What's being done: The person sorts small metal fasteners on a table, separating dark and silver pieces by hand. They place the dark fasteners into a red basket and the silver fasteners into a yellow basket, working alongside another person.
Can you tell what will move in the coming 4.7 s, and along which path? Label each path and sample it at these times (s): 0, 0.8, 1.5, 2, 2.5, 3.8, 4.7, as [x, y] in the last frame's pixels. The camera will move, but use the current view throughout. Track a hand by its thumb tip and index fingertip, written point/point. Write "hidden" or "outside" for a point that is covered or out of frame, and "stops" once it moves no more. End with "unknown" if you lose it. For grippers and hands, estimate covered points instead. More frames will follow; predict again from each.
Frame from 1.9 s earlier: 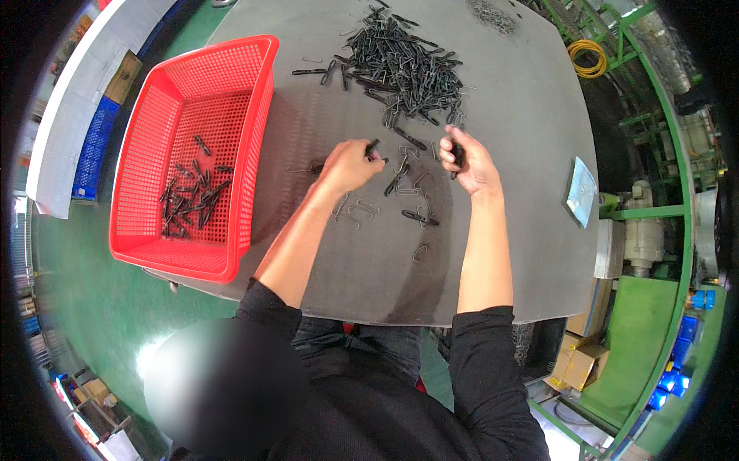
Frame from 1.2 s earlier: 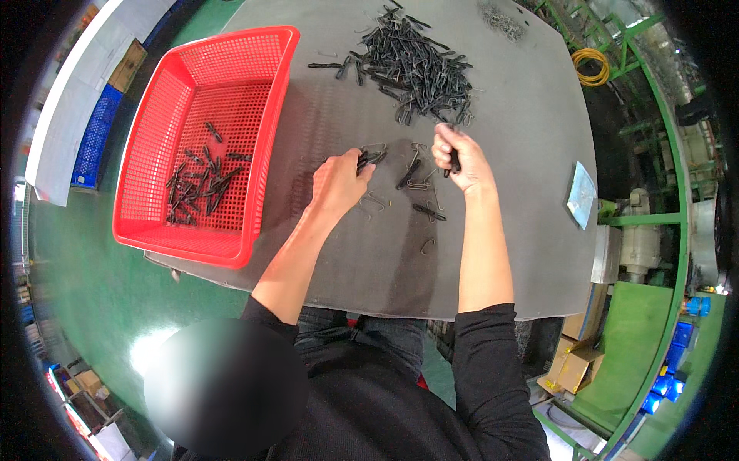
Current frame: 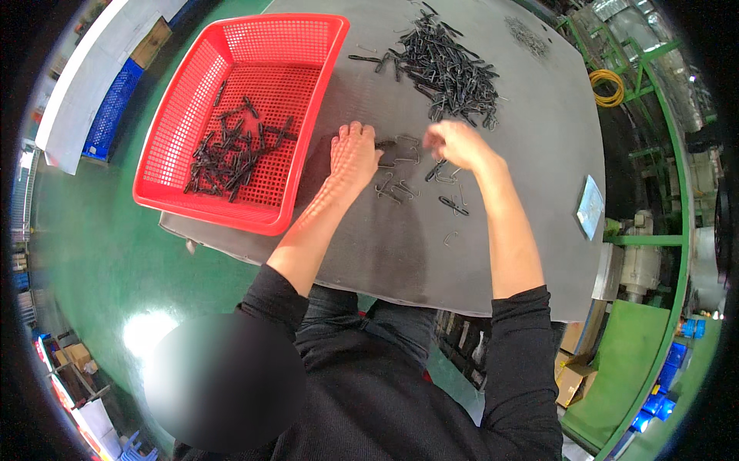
bunch of dark fasteners: hidden [465, 201] [467, 118] [514, 171] [519, 187] [497, 173] [330, 86]
bunch of dark fasteners: hidden hidden hidden [424, 132] [425, 148] [403, 163] hidden
left hand: [377, 148]/[371, 140] [379, 76]/[381, 81] [455, 110]/[455, 107] [436, 135]/[428, 130] [433, 154]/[425, 143] [415, 171]/[407, 173] [396, 215]/[386, 205]
right hand: [437, 153]/[431, 146] [452, 208]/[461, 210] [458, 116]/[459, 126] [502, 171]/[505, 180] [524, 174]/[509, 185] [495, 166]/[490, 170] [314, 100]/[328, 90]

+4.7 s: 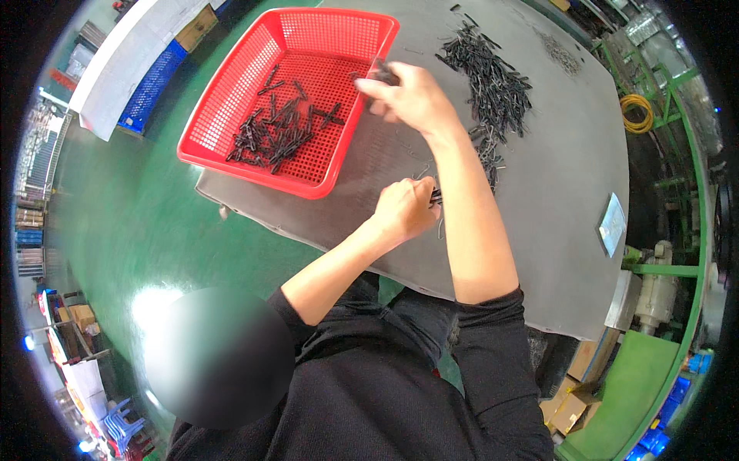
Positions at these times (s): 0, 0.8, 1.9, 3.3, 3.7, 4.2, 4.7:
bunch of dark fasteners: hidden [472, 193] [530, 187] [467, 165] [466, 168] [518, 201] [522, 207]
bunch of dark fasteners: hidden hidden hidden [442, 130] [454, 127] [461, 150] [464, 152]
left hand: [432, 203]/[424, 193] [465, 165]/[463, 156] [469, 144]/[465, 136] [454, 144]/[450, 130] [465, 125]/[459, 131] [472, 145]/[470, 153] [475, 158]/[469, 163]
right hand: [370, 85]/[382, 80] [479, 199]/[482, 192] [528, 176]/[525, 177] [463, 169]/[468, 167] [468, 176]/[472, 165] [512, 181]/[509, 182] [511, 201]/[508, 206]

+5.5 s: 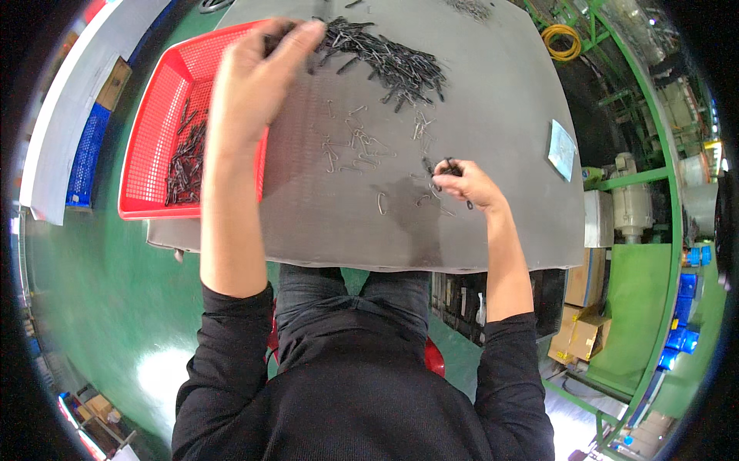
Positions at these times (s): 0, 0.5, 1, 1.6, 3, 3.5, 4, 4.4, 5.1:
bunch of dark fasteners: [450, 172] [246, 51] hidden hidden hidden hidden hidden hidden hidden
heap of silver wire hooks: [364, 144] [364, 144] [364, 144] [406, 183] hidden hidden hidden hidden hidden
pile of mixed fasteners: [387, 60] [387, 60] [387, 60] [387, 60] [386, 56] [359, 63] [411, 118] [403, 116] [390, 114]
bunch of dark fasteners: hidden hidden hidden hidden hidden hidden [361, 137] [362, 140] [392, 160]
left hand: [318, 27]/[310, 34] [175, 115]/[165, 107] [343, 122]/[332, 103] [315, 131]/[326, 126] [375, 86]/[366, 71] [337, 73]/[334, 64] [356, 144]/[360, 134] [352, 144]/[352, 137] [399, 166]/[386, 157]
right hand: [436, 177]/[438, 179] [219, 63]/[227, 66] [404, 107]/[413, 92] [324, 228]/[318, 199] [435, 72]/[450, 65] [366, 117]/[369, 98] [436, 110]/[440, 102] [430, 142]/[439, 132] [469, 163]/[478, 154]

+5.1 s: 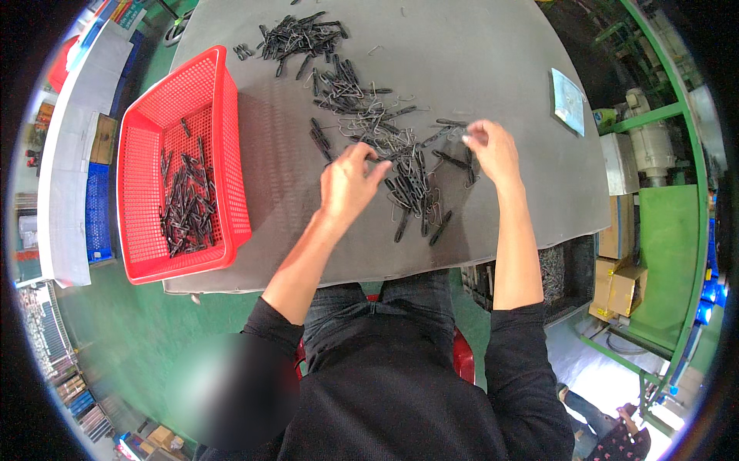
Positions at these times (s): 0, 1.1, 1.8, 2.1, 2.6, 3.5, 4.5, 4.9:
bunch of dark fasteners: [375, 159] [416, 122] [353, 123] [327, 123] [191, 161] hidden hidden hidden
bunch of dark fasteners: hidden [465, 147] [421, 102] [417, 111] [380, 92] hidden hidden hidden
bunch of dark fasteners: hidden hidden hidden hidden hidden [312, 176] [349, 169] [338, 161]
bunch of dark fasteners: hidden hidden hidden hidden hidden hidden [418, 130] [416, 157]
left hand: [384, 164]/[369, 158] [425, 127]/[414, 124] [362, 131]/[346, 123] [338, 132]/[321, 127] [206, 162]/[191, 159] [314, 180]/[307, 177] [351, 175]/[341, 164] [353, 160]/[355, 154]
right hand: [465, 140]/[473, 126] [457, 145]/[456, 145] [405, 105]/[410, 103] [415, 125]/[421, 120] [385, 104]/[393, 97] [321, 127]/[323, 111] [410, 112]/[406, 115] [409, 165]/[424, 158]

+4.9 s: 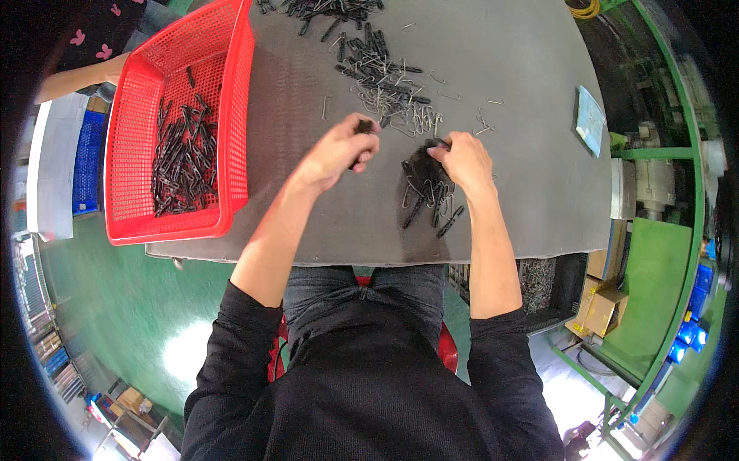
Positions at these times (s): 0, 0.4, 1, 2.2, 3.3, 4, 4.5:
bunch of dark fasteners: [361, 134] [429, 168] [389, 132] hidden hidden hidden hidden
bunch of dark fasteners: [439, 145] [493, 161] [468, 157] [381, 141] hidden hidden hidden
bunch of dark fasteners: hidden hidden hidden hidden [407, 174] [445, 217] [282, 161]
bunch of dark fasteners: hidden hidden hidden hidden hidden [491, 198] [426, 100]
left hand: [378, 135]/[379, 130] [423, 174]/[427, 158] [394, 143]/[393, 141] [406, 196]/[406, 184] [403, 182]/[392, 175] [446, 223]/[434, 213] [297, 161]/[284, 153]
right hand: [431, 152]/[446, 147] [498, 137]/[489, 141] [458, 134]/[447, 142] [380, 157]/[390, 142] [456, 168]/[464, 162] [490, 181]/[484, 177] [435, 79]/[410, 76]

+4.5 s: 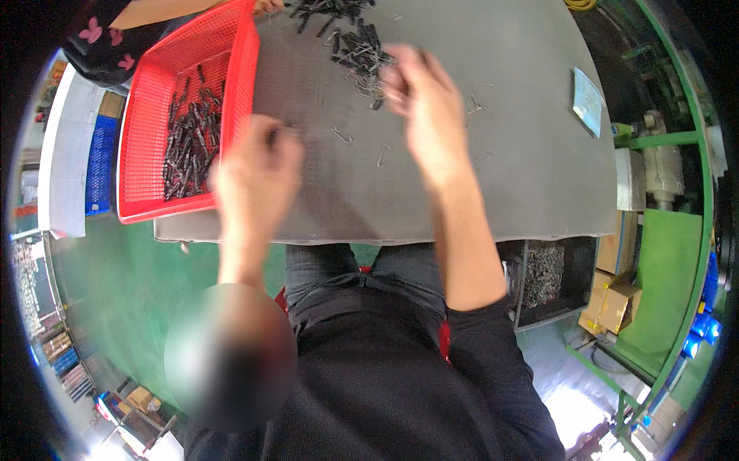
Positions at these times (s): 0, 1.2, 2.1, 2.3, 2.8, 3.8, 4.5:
bunch of dark fasteners: [404, 71] [414, 36] [452, 44] [470, 50] [414, 36] hidden hidden
bunch of dark fasteners: hidden [324, 29] [349, 38] [382, 40] [339, 24] hidden hidden
left hand: [288, 135]/[276, 129] [327, 42]/[318, 39] [366, 43]/[357, 38] [386, 45]/[379, 36] [351, 26]/[354, 24] [370, 58]/[371, 48] [327, 57]/[323, 60]
right hand: [409, 51]/[388, 53] [412, 24]/[406, 28] [424, 43]/[435, 46] [454, 31]/[453, 38] [412, 45]/[429, 45] [406, 71]/[409, 65] [363, 67]/[368, 59]

